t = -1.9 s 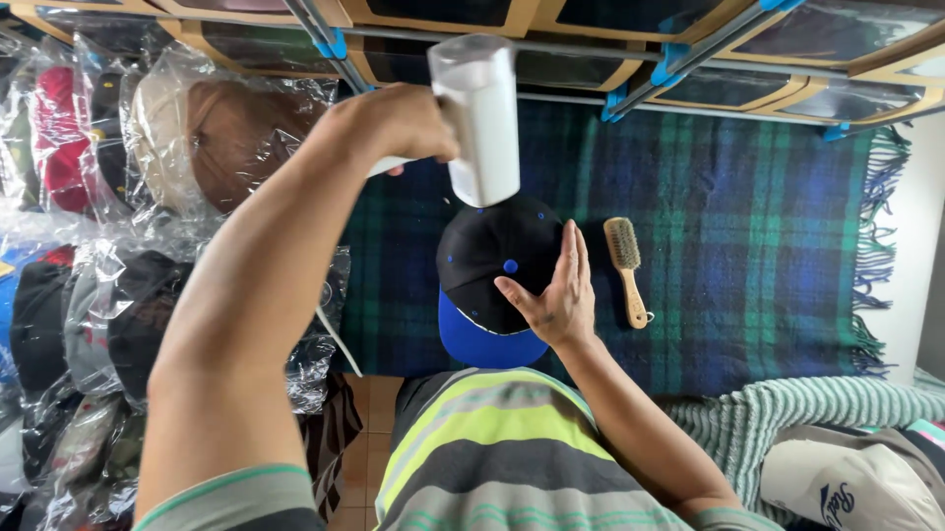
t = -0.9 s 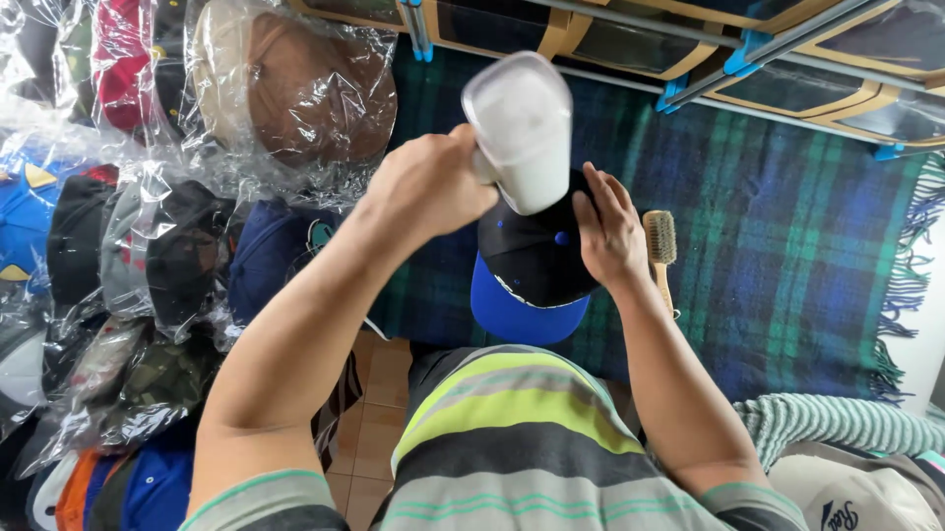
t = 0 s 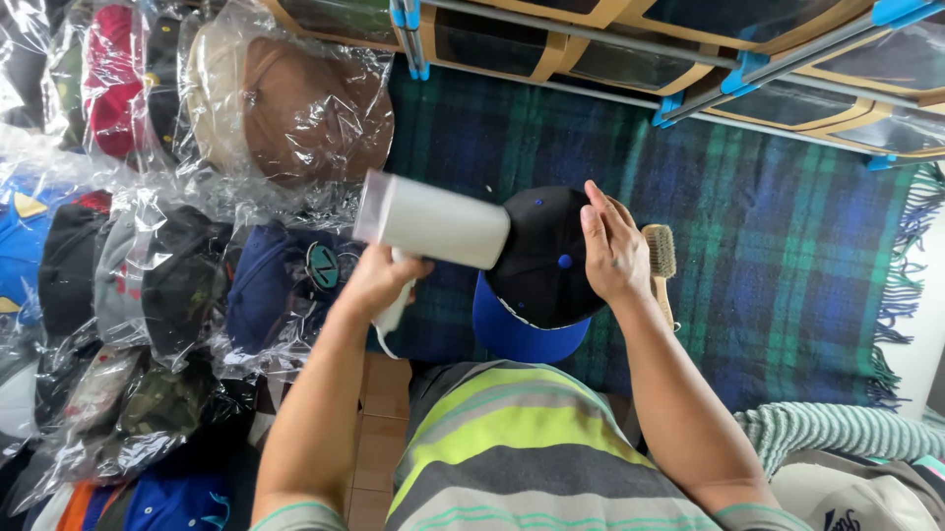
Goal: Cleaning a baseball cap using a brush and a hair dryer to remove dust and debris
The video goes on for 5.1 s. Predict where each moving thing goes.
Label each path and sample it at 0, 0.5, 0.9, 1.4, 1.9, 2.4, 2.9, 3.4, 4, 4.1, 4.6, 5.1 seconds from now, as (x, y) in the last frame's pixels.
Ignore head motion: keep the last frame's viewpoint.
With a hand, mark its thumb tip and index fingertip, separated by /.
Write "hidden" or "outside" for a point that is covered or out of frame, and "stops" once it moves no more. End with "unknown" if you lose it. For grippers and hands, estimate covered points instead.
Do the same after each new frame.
white handheld dryer/steamer: (433, 223) (456, 153) (464, 305) (535, 307) (442, 328) (439, 312) (423, 261) (423, 233) (403, 295) (424, 298) (635, 352) (656, 348)
left hand: (428, 266)/(418, 252) (449, 203)/(420, 192) (457, 339)/(439, 336) (492, 338)/(473, 328) (465, 357)/(431, 318) (465, 339)/(463, 348) (438, 297)/(433, 301) (433, 272)/(423, 271) (429, 334)/(419, 328) (462, 349)/(465, 345) (493, 279)/(496, 269) (524, 229)/(529, 199)
right hand: (590, 211)/(590, 182) (594, 192)/(581, 190) (569, 220)/(568, 192) (569, 216)/(567, 189) (572, 211)/(566, 186) (572, 207)/(568, 185) (573, 207)/(567, 186) (571, 209)/(567, 187) (589, 237)/(589, 218) (518, 353)/(519, 322) (616, 406)/(644, 364) (662, 413)/(685, 394)

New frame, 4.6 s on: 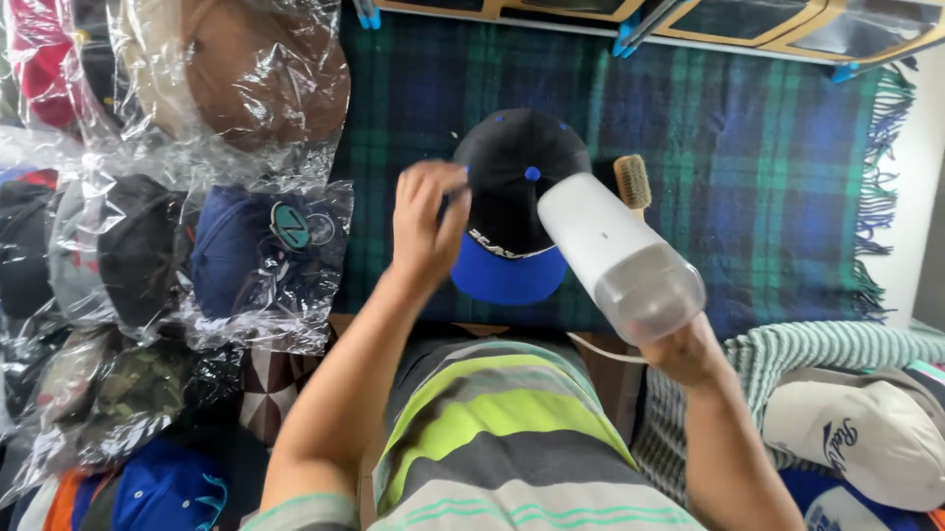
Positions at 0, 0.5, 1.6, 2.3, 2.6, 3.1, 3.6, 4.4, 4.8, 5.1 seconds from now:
white handheld dryer/steamer: (620, 258) (642, 253) (606, 208) (623, 278) (635, 269) (662, 273) (584, 305) (452, 263) (590, 296) (627, 266)
left hand: (468, 195)/(469, 183) (498, 150)/(500, 119) (532, 127)/(540, 103) (534, 112)/(540, 98) (530, 115)/(535, 101) (460, 103)/(452, 91) (466, 251)/(473, 245) (426, 246)/(462, 254) (464, 248)/(470, 242) (464, 248)/(471, 242)
right hand: (607, 317)/(630, 269) (653, 317)/(674, 293) (613, 265)/(623, 244) (621, 310)/(587, 305) (629, 300)/(596, 293) (650, 306)/(642, 311) (599, 341)/(599, 346) (470, 303)/(493, 271) (610, 333)/(635, 318) (624, 305)/(662, 296)

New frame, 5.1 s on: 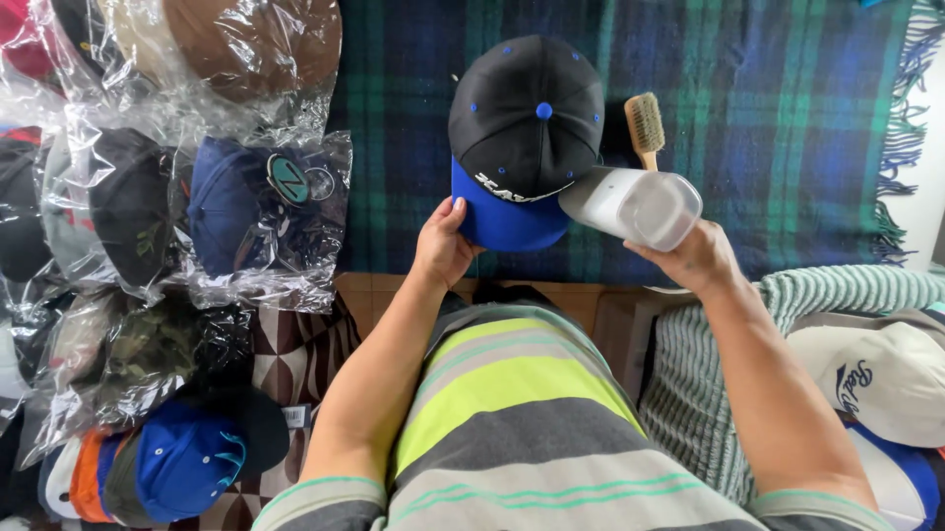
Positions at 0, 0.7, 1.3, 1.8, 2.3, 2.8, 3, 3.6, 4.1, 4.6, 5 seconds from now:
white handheld dryer/steamer: (632, 207) (431, 201) (505, 265) (501, 264) (589, 249) (564, 274) (562, 247) (655, 191) (549, 262) (607, 241) (573, 223)
right hand: (630, 246)/(669, 236) (463, 242)/(475, 204) (542, 288)/(547, 268) (541, 276)/(541, 261) (629, 260)/(624, 252) (593, 302)/(595, 278) (591, 289)/(597, 265) (655, 232)/(679, 219) (590, 274)/(585, 262) (649, 259)/(646, 251) (600, 270)/(613, 235)

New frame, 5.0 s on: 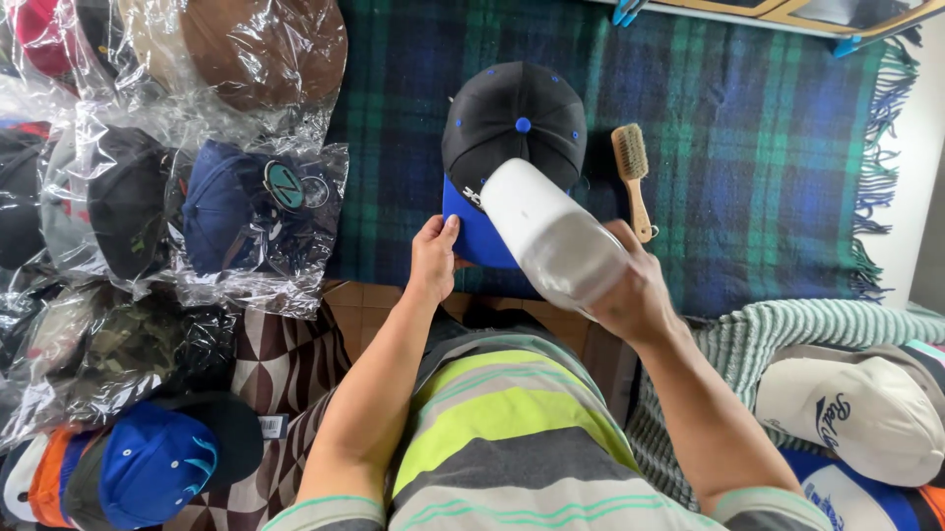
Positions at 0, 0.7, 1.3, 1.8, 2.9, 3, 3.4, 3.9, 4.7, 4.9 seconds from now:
white handheld dryer/steamer: (551, 235) (628, 208) (292, 124) (425, 114) (402, 158) (402, 158) (410, 128) (669, 22) outside outside
wooden bristle brush: (633, 178) (633, 178) (633, 178) (633, 178) (649, 133) (585, 134) (580, 122) (609, 172) (610, 101) (581, 104)
left hand: (453, 217)/(459, 222) (503, 283)/(494, 241) (353, 183)/(342, 171) (444, 172)/(436, 173) (416, 203)/(396, 169) (410, 196)/(398, 170) (411, 167)/(379, 151) (610, 45)/(602, 44) outside (484, 56)/(452, 22)
right hand: (575, 282)/(588, 247) (580, 262)/(543, 268) (601, 131)/(601, 114) (570, 74)/(559, 92) (637, 176)/(656, 146) (609, 176)/(613, 147) (594, 144)/(592, 123) (626, 188)/(624, 178) (634, 129)/(631, 113) (604, 122)/(595, 117)

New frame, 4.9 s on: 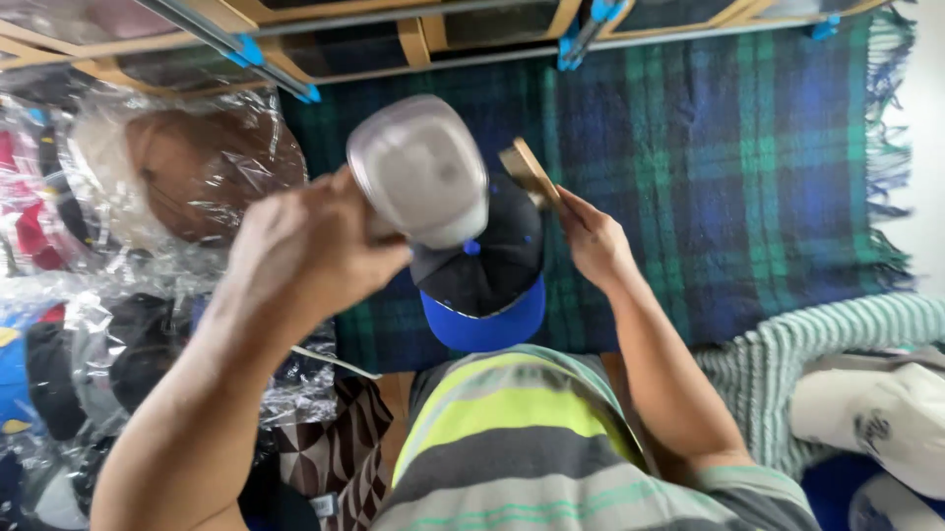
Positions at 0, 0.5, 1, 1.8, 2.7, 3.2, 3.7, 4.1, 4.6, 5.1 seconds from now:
white handheld dryer/steamer: (422, 174) (637, 237) (586, 120) (421, 172) (429, 190) (597, 267) (622, 119) (388, 136) (481, 188) (562, 167)
wooden bristle brush: (537, 180) (547, 242) (557, 306) (569, 208) (576, 226) (589, 199) (603, 257) (560, 212) hidden hidden
left hand: (402, 247)/(366, 217) (574, 227)/(566, 230) (537, 167)/(515, 140) (420, 228)/(380, 217) (421, 247)/(380, 230) (522, 277)/(521, 263) (558, 158)/(555, 146) (381, 210)/(347, 178) (440, 248)/(412, 221) (491, 189)/(487, 179)
right hand: (560, 205)/(554, 191) (607, 275)/(600, 270) (567, 342)/(572, 309) (547, 241)/(553, 244) (573, 237)/(556, 257) (576, 249)/(564, 255) (599, 272)/(582, 288) (583, 235)/(576, 229) (564, 183)/(566, 204) (602, 203)/(590, 216)

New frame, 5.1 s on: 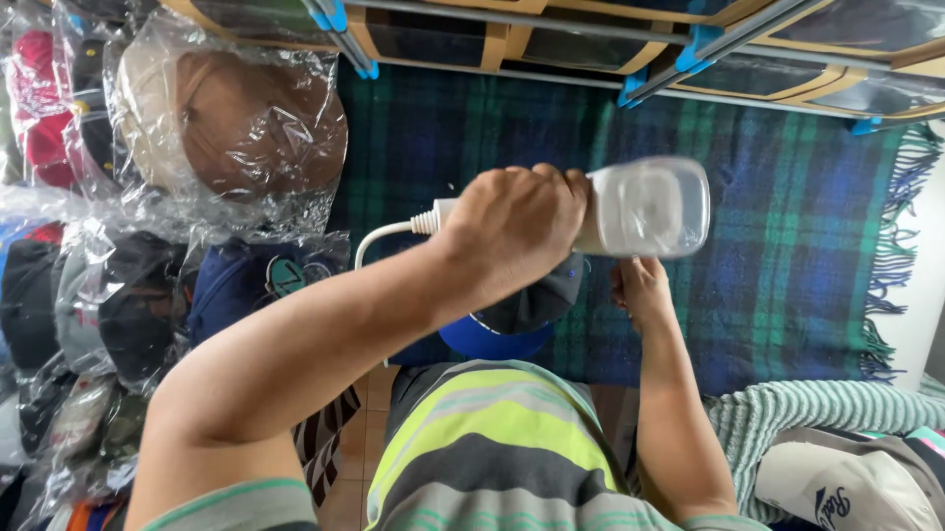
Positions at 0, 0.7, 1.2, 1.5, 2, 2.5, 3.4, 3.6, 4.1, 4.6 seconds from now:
white handheld dryer/steamer: (638, 209) (371, 143) (580, 179) (465, 105) (343, 183) (475, 187) (403, 167) (376, 217) (431, 225) (397, 162)
wooden bristle brush: hidden (548, 171) (598, 204) (626, 222) (482, 179) (575, 179) (602, 202) (505, 256) (563, 149) (598, 201)
left hand: (561, 214)/(558, 203) (381, 196)/(344, 188) (522, 234)/(501, 196) (438, 146)/(436, 133) (355, 231)/(334, 222) (446, 246)/(414, 228) (393, 202)/(381, 206) (374, 251)/(364, 256) (426, 281)/(401, 262) (400, 202)/(393, 208)
right hand: (633, 246)/(618, 256) (578, 187)/(582, 182) (621, 229)/(615, 234) (645, 245)/(633, 248) (514, 180)/(518, 176) (578, 193)/(588, 191) (627, 229)/(629, 225) (539, 259)/(529, 241) (587, 172)/(591, 181) (611, 227)/(603, 232)

